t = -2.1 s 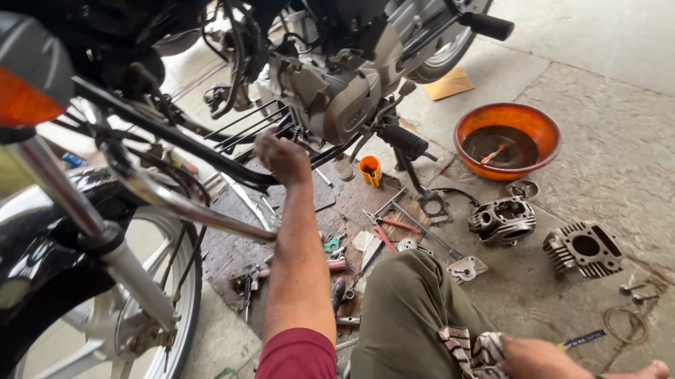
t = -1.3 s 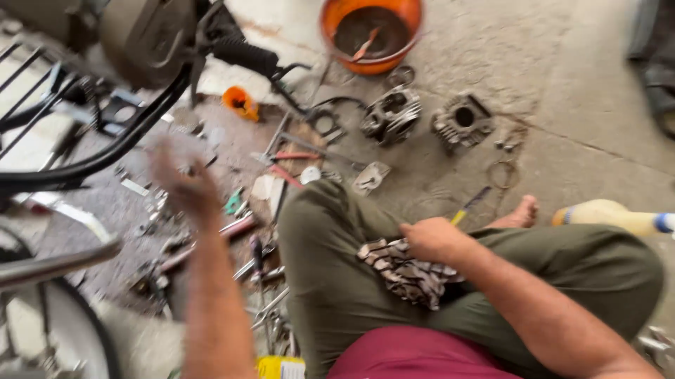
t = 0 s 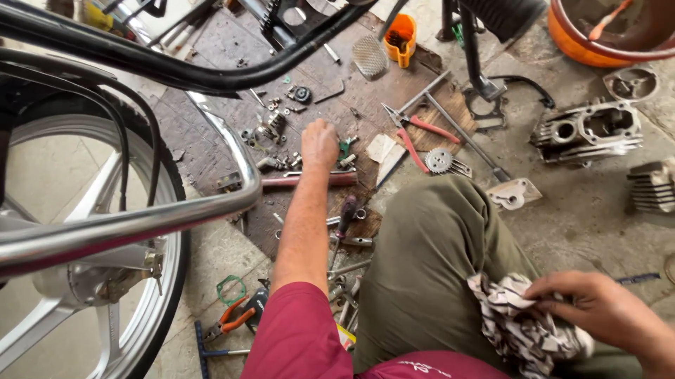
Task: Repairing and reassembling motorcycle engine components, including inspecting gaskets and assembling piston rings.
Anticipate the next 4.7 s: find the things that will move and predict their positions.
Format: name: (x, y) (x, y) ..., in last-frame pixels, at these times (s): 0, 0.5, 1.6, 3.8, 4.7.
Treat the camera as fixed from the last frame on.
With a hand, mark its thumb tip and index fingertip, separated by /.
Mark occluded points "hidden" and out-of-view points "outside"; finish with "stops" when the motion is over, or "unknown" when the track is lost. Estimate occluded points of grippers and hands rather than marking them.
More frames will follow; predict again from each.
striped cloth rag: (524, 321) (525, 309) (522, 334) hidden (548, 325)
small metal dowel pin: hidden (503, 250) (519, 271) hidden (542, 247)
left hand: (334, 136)/(334, 136) (497, 251)/(499, 245) (517, 266)/(511, 242) (589, 211)/(574, 215) (536, 242)/(546, 234)
right hand: (538, 310)/(527, 293) (575, 270)/(563, 247) (534, 292)/(534, 260) (653, 221)/(650, 211) (601, 271)/(597, 252)

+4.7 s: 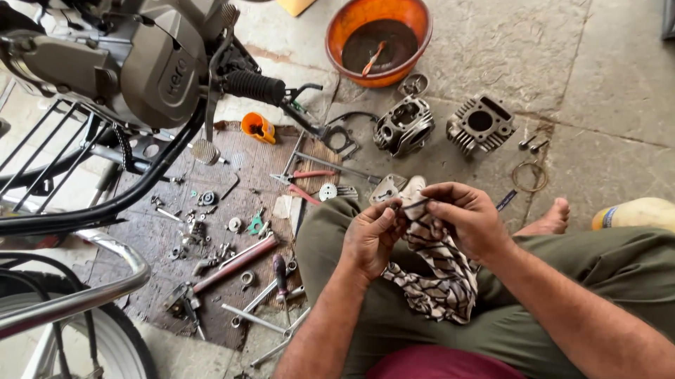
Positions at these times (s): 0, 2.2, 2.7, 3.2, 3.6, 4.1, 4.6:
left hand: (391, 210)/(397, 201) (155, 123)/(156, 141) (163, 121)/(170, 136) (165, 125)/(171, 146) (159, 123)/(164, 135) (157, 132)/(169, 138) (166, 128)/(174, 137)

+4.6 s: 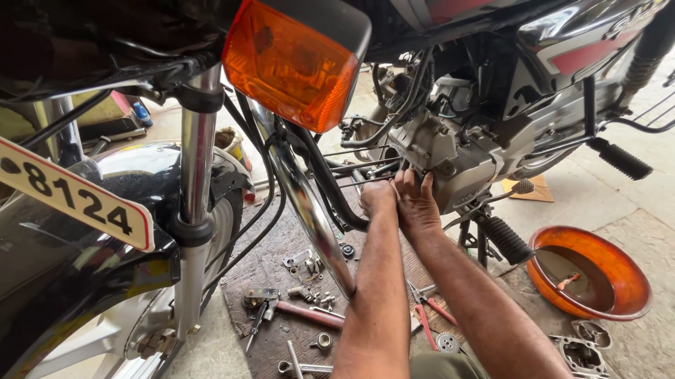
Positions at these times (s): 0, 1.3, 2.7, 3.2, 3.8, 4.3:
left hand: (388, 183)/(381, 190) (581, 368)/(575, 378) outside outside outside outside
right hand: (406, 202)/(399, 178) outside outside outside outside outside

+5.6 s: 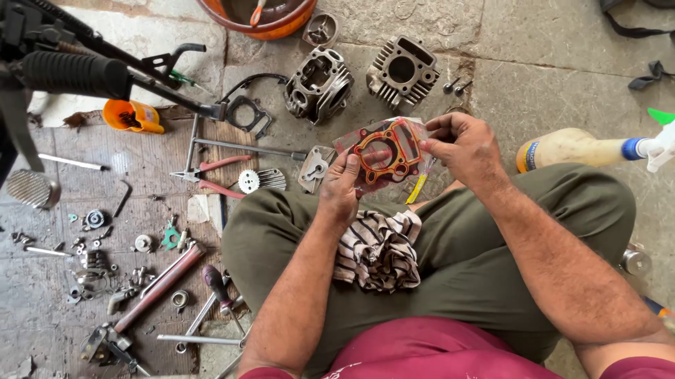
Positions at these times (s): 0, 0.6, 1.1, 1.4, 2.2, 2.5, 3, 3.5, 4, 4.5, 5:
orange cylinder gasket: (387, 152) (433, 113) (387, 159) (381, 177) (366, 195) (364, 193) (344, 215) (279, 251) (125, 274) outside outside
clear plastic gasket packet: (380, 154) (361, 157) (368, 178) (373, 181) (364, 194) (365, 190) (366, 196) (361, 219) (372, 186) (381, 157) (387, 166)
left hand: (351, 152)/(371, 143) (338, 153)/(344, 144) (342, 167)/(353, 155) (352, 198)/(352, 181) (325, 227)/(327, 195) (306, 223)/(301, 212) (348, 246)/(285, 212) (295, 269)/(235, 244) outside/(8, 378) outside outside
right hand: (425, 143)/(428, 130) (476, 115)/(467, 109) (430, 159)/(420, 153) (417, 175)/(409, 171) (403, 186)/(392, 186) (401, 190)/(389, 188) (381, 213)/(370, 207) (325, 250)/(312, 230) (344, 210)/(335, 198) (367, 184)/(358, 177) (368, 202)/(365, 192)

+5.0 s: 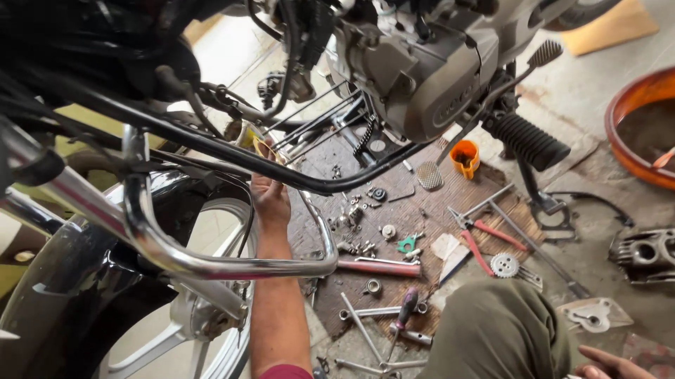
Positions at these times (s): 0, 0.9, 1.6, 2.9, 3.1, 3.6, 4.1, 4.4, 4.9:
orange cylinder gasket: (262, 145) (282, 160) (285, 156) (290, 130) (291, 125) (289, 113) (293, 109) (295, 110) (288, 113)
left hand: (281, 170)/(266, 146) (298, 176)/(276, 149) (302, 172)/(267, 142) (274, 153)/(286, 139) (292, 133)/(284, 114) (295, 131)/(283, 107) (299, 125)/(288, 108) (297, 125)/(293, 111) (290, 126)/(286, 115)
right hand: (586, 365)/(583, 349) outside/(583, 375) outside/(582, 372) unknown

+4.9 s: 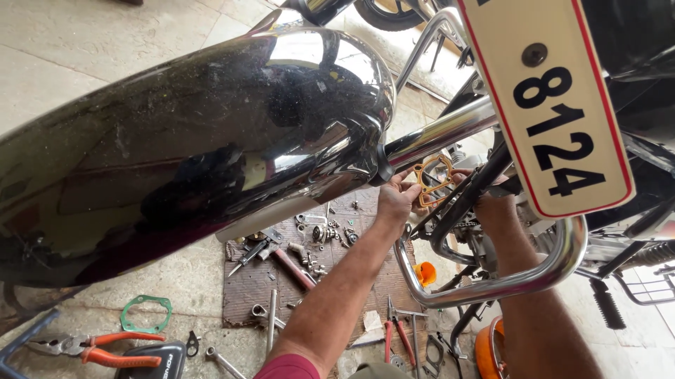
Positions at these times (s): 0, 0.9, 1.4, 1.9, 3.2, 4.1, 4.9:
engine timing chain: hidden hidden hidden hidden (433, 219) (424, 218) (443, 205)
left hand: (419, 184)/(413, 169) (413, 183)/(407, 166) (411, 182)/(404, 167) (411, 183)/(406, 168) (421, 204)/(421, 187) (418, 220)/(421, 215) (414, 219)/(412, 205)
right hand: (457, 178)/(456, 175) (447, 178)/(443, 168) (441, 176)/(437, 165) (439, 181)/(442, 167) (454, 239)/(450, 230) (428, 236)/(437, 221) (441, 222)/(438, 209)

